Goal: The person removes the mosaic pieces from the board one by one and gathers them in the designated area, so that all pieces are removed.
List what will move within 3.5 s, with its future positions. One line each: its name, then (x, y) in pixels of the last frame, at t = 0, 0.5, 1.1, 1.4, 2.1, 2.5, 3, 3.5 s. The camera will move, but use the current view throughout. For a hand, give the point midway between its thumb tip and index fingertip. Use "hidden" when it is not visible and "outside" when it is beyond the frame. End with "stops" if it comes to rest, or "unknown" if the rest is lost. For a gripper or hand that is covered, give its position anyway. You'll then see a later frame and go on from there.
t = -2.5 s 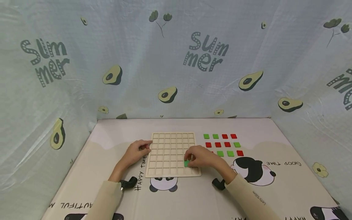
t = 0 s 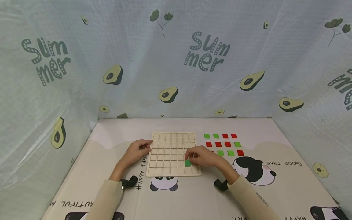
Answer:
green square mosaic tile: (188, 163) (196, 158) (214, 160) (214, 163) stops
right hand: (186, 160) (194, 155) (213, 157) (212, 160) (211, 164) (211, 164) (214, 159) (215, 157)

